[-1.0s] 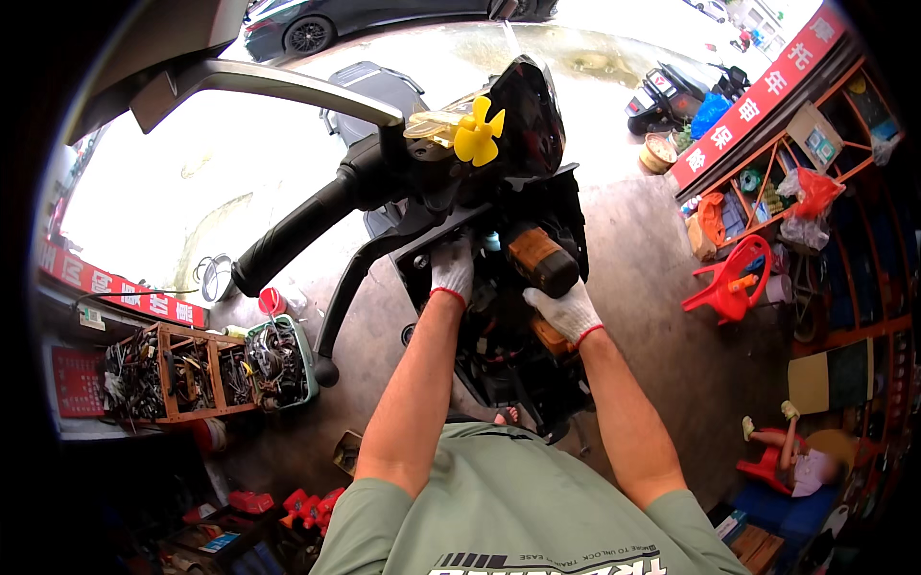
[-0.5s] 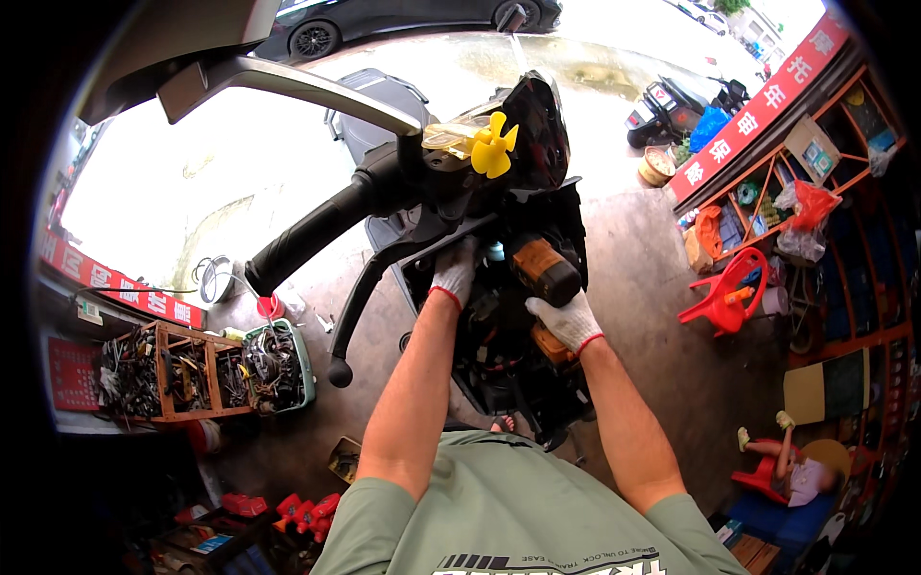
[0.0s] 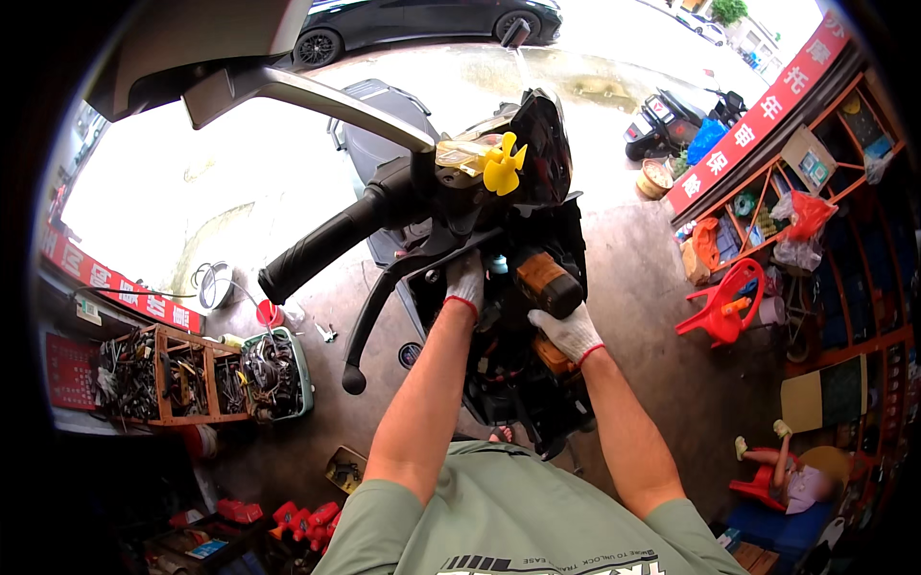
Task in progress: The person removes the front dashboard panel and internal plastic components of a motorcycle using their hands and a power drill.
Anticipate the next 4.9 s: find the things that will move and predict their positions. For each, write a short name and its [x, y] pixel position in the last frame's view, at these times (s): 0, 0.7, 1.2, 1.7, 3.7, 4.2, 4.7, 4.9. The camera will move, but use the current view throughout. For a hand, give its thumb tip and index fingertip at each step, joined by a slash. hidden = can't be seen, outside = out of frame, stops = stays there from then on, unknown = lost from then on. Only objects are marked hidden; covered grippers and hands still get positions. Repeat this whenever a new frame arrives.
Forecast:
left hand: [483, 243]/[490, 241] [487, 236]/[496, 229] [489, 241]/[491, 229] [468, 241]/[470, 233] [463, 243]/[465, 235] [466, 248]/[461, 240] [481, 251]/[473, 247] [478, 252]/[476, 248]

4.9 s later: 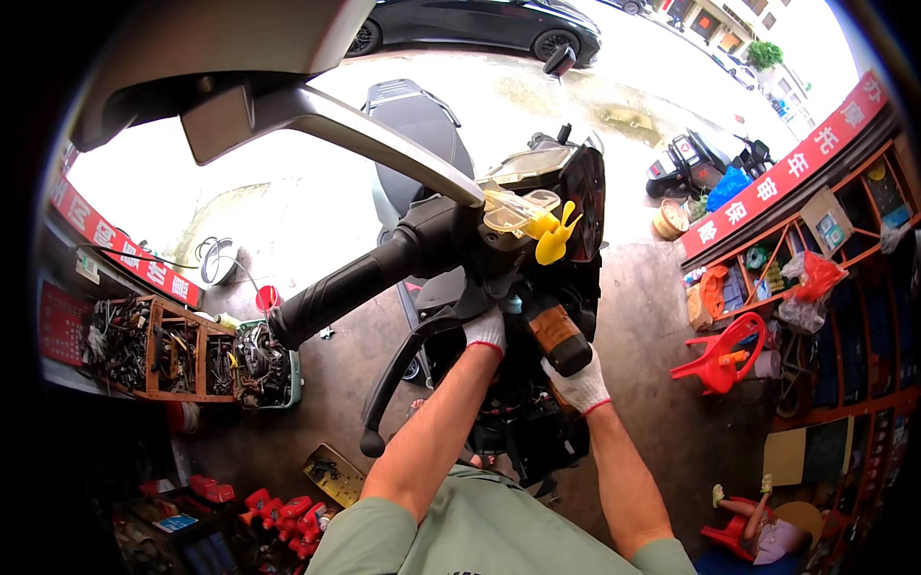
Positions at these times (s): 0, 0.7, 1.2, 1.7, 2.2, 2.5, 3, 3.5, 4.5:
orange and black cordless drill: [555, 332] [557, 333] [558, 319] hidden hidden hidden hidden hidden [431, 473]
left hand: [479, 285]/[477, 279] [484, 284]/[488, 279] [513, 294]/[512, 295] [475, 263]/[475, 265] [473, 257]/[473, 260] [473, 257]/[473, 261] [489, 261]/[489, 265] [485, 294]/[489, 287] [398, 449]/[413, 442]
right hand: [541, 360]/[548, 343] [538, 358]/[548, 340] [538, 343]/[557, 309] [546, 329]/[569, 296] [544, 340]/[563, 301] [549, 328]/[569, 296] [556, 336]/[571, 307] [559, 369]/[577, 338] [433, 496]/[429, 457]

